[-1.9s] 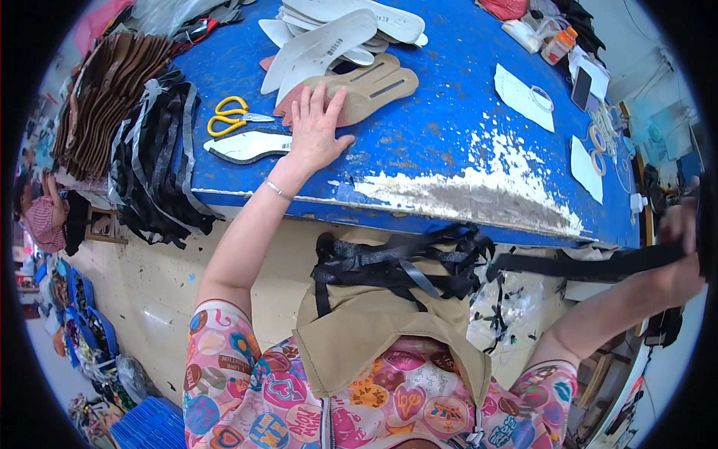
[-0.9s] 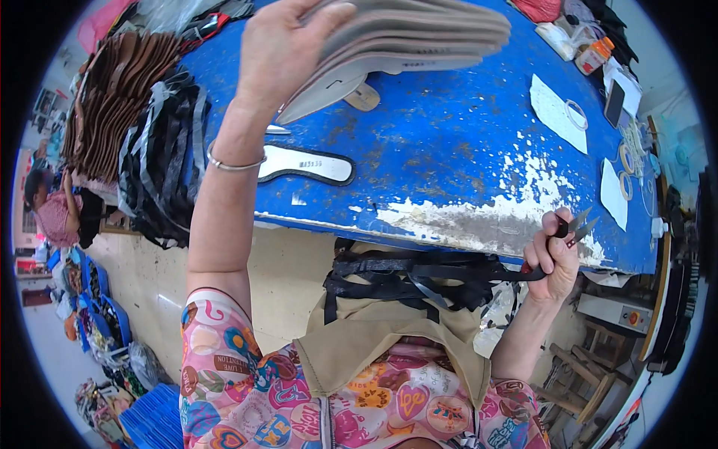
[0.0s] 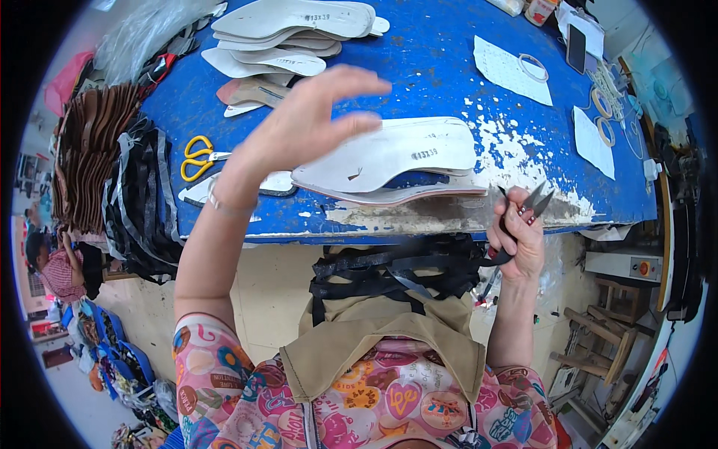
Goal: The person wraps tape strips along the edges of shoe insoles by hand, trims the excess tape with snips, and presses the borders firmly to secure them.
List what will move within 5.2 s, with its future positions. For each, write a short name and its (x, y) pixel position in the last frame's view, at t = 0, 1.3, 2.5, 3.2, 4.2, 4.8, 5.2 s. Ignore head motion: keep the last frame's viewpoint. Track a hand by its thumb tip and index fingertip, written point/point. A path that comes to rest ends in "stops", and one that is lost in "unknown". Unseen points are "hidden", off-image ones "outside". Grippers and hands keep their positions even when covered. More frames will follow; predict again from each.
small metal snips: (531, 208) (527, 196) (513, 117) (592, 231) (285, 171) (292, 170) (325, 169)
black tape strip: (496, 258) (501, 240) (470, 201) (504, 298) (337, 228) (338, 227) (355, 228)
stack of white and tan insoles: (390, 159) (419, 137) (409, 127) (398, 127) stops
white insole with tan underside: hidden hidden outside (325, 214) (309, 208) (318, 211) (319, 218)
left hand: (374, 122)/(378, 84) (398, 144)/(408, 108) outside (283, 217)/(269, 190) (277, 210)/(245, 184) (280, 210)/(281, 203) (274, 219)/(269, 212)
right hand: (511, 211)/(512, 190) (507, 198)/(503, 173) (493, 110)/(498, 110) (565, 216)/(561, 202) (273, 190)/(283, 189) (291, 198)/(294, 193) (318, 193)/(321, 191)

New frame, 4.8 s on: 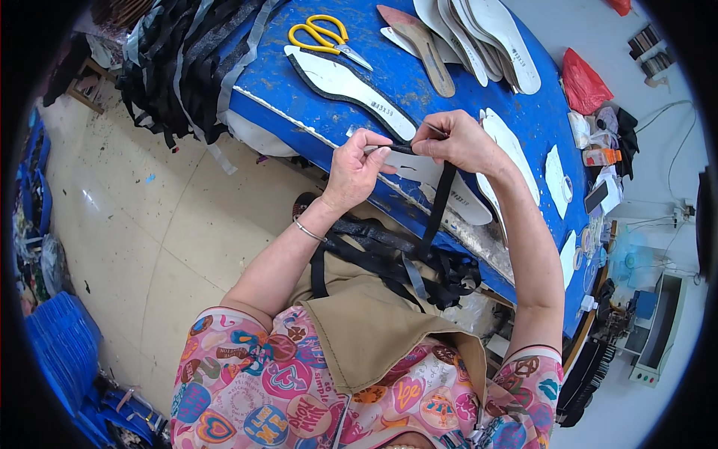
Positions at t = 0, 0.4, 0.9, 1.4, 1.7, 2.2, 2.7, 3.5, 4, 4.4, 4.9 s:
small metal snips: (438, 132) (461, 155) (469, 178) (485, 218) (491, 232) (497, 232) (532, 243) (412, 261) (465, 249) (445, 255) (457, 265)
black tape strip: (440, 202) (448, 211) (453, 225) (463, 242) (476, 249) (482, 251) (500, 222) (405, 240) (443, 251) (433, 282) (454, 288)
white insole with tan underside: (426, 177) (426, 184) (434, 196) (438, 203) (448, 214) (444, 214) (434, 238) (395, 232) (395, 194) (401, 185) (457, 202)
left hand: (385, 149)/(387, 143) (381, 153)/(382, 143) (429, 175)/(439, 165) (434, 189)/(444, 185) (446, 205)/(452, 202) (467, 226)/(461, 215) (469, 209)/(461, 205) (426, 220)/(420, 210) (422, 194)/(416, 184) (427, 180)/(418, 171) (459, 231)/(482, 208)
right hand: (417, 150)/(417, 148) (440, 166)/(440, 165) (445, 181)/(447, 183) (468, 213)/(471, 210) (483, 225)/(485, 222) (487, 232)/(488, 229) (506, 241)/(504, 237) (399, 253)/(403, 245) (440, 249)/(436, 246) (423, 256)/(421, 258) (441, 260)/(437, 256)

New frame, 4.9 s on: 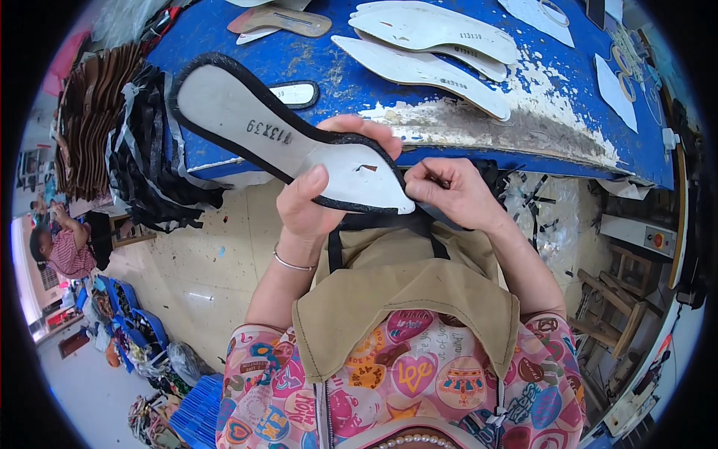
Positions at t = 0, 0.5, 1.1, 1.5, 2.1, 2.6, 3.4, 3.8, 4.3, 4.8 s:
small metal snips: (440, 180) (410, 208) (415, 202) (410, 198) (415, 194) (404, 191) (403, 184) (410, 189) (419, 196) (426, 194)
black tape strip: (432, 213) (423, 185) (428, 178) (423, 176) (432, 173) (415, 135) stops
white insole with tan underside: (294, 146) (323, 168) (332, 168) (331, 168) (334, 168) (307, 158) (330, 167) (319, 159) (341, 181) (280, 151)
left hand: (317, 170)/(355, 117) (321, 164)/(330, 144) (326, 164)/(337, 144) (321, 163)/(332, 143) (325, 164)/(337, 143) (317, 156)/(338, 127) (341, 144)/(339, 144) (314, 152)/(333, 144) (245, 130)/(278, 118) (279, 108)/(290, 117)
right hand: (412, 186)/(409, 183) (413, 210)/(403, 207) (419, 193)/(400, 195) (414, 195)/(403, 190) (424, 191)/(403, 182) (391, 201)/(402, 215) (391, 192)/(401, 201) (385, 197)/(367, 213) (394, 208)/(396, 201) (399, 194)/(398, 190)

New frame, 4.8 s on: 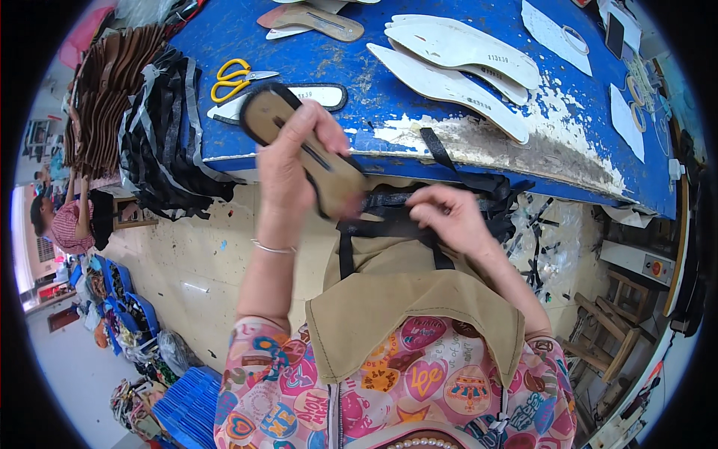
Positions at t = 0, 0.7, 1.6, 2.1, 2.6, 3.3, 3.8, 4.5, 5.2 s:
small metal snips: (442, 208) hidden hidden hidden hidden (564, 148) (512, 177) (489, 180) (666, 191)
black tape strip: (438, 149) (510, 151) (619, 258) (640, 319) (641, 337) (543, 155) (504, 168) (522, 184) (589, 235)
white insole with tan underside: (305, 152) (270, 95) stops
white insole with tan underside: hidden (439, 83) (439, 83) (439, 83) (439, 83) (434, 91) (436, 92) (441, 35) (393, 127)
left hand: (311, 108)/(321, 119) (422, 157)/(424, 125) (482, 223)/(481, 180) (468, 211)/(472, 184) (462, 159)/(467, 146) (481, 132)/(488, 102) (485, 132)/(484, 106) (486, 19)/(474, 26) (327, 108)/(320, 86)
right hand: (416, 206)/(414, 202) (502, 118)/(506, 117) unknown

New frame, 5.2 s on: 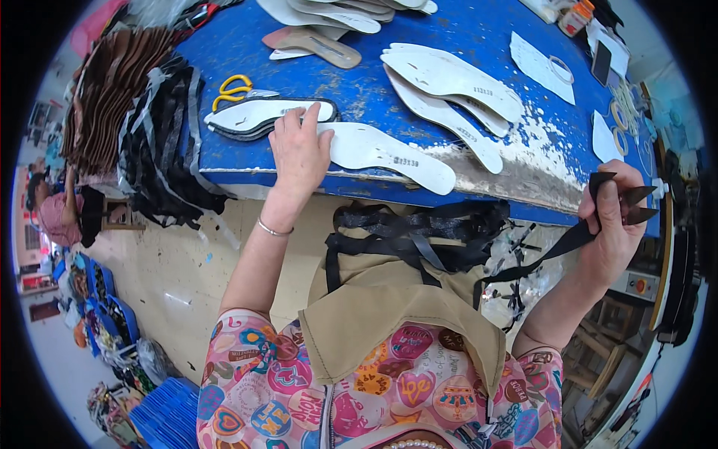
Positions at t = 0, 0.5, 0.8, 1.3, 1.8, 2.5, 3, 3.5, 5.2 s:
small metal snips: (632, 205) (385, 121) (348, 110) (355, 108) (363, 107) (414, 128) (440, 131) (430, 156) (395, 139)
black tape strip: (555, 249) (427, 190) (406, 183) (407, 173) (410, 168) (425, 186) (441, 199) (449, 204) (416, 206)
white insole with tan underside: (381, 154) (376, 144) (382, 153) (387, 150) (391, 152) (387, 166) (394, 168) (392, 171) (316, 103)
left hand: (322, 132)/(317, 111) (329, 137)/(317, 116) (326, 146)/(306, 112) (328, 136)/(311, 113) (330, 147)/(332, 140) (359, 154)/(361, 148) (391, 150)/(394, 140) (393, 157)/(392, 146) (369, 119)/(376, 114)
right hand: (602, 178)/(601, 166) (358, 129)/(366, 135) (340, 122)/(349, 124) (338, 123)/(347, 122) (356, 132)/(364, 127) (388, 145)/(394, 147) (414, 146)/(420, 145) (430, 158)/(434, 153) (382, 143)/(387, 141)

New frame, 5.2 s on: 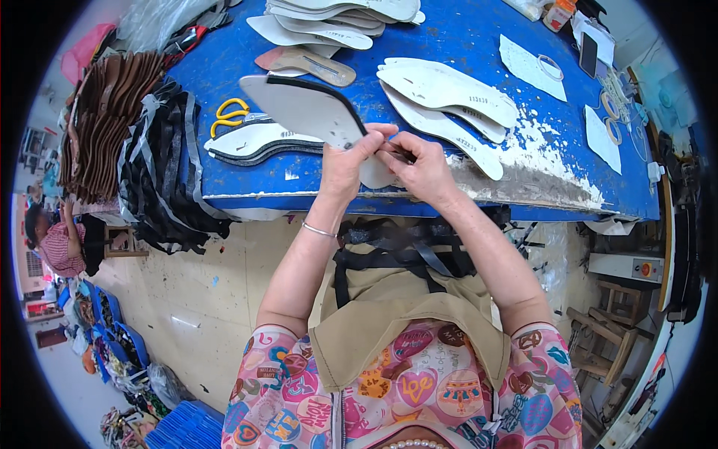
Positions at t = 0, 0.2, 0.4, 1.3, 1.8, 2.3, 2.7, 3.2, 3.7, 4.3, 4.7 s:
small metal snips: (402, 154) (428, 164) (409, 184) (495, 183) (420, 237) (405, 260) (442, 234) (426, 254) (423, 231) (400, 263) (402, 258)
black tape strip: (426, 219) (428, 218) (388, 228) (426, 189) (399, 258) (387, 248) (400, 249) (409, 269) (409, 257) (399, 237) (427, 240)
white insole with tan underside: (320, 121) (287, 133) (276, 140) (372, 240) (372, 249) (361, 252) (329, 225) (327, 217) (312, 216) (328, 225) (318, 221)
left hand: (375, 136)/(381, 130) (320, 117)/(330, 123) (302, 111)/(312, 120) (382, 213)/(382, 201) (392, 226)/(389, 216) (379, 242)/(377, 239) (352, 218)/(351, 206) (347, 204)/(344, 194) (319, 223)/(346, 183) (330, 226)/(340, 197) (320, 225)/(329, 195)
right hand: (389, 159)/(393, 156) (401, 173)/(404, 175) (379, 186)/(379, 188) (455, 196)/(450, 192) (390, 239)/(391, 234) (384, 260)/(383, 250) (413, 250)/(409, 242) (399, 267)/(400, 265) (415, 234)/(408, 239) (396, 255)/(396, 238) (403, 254)/(396, 239)

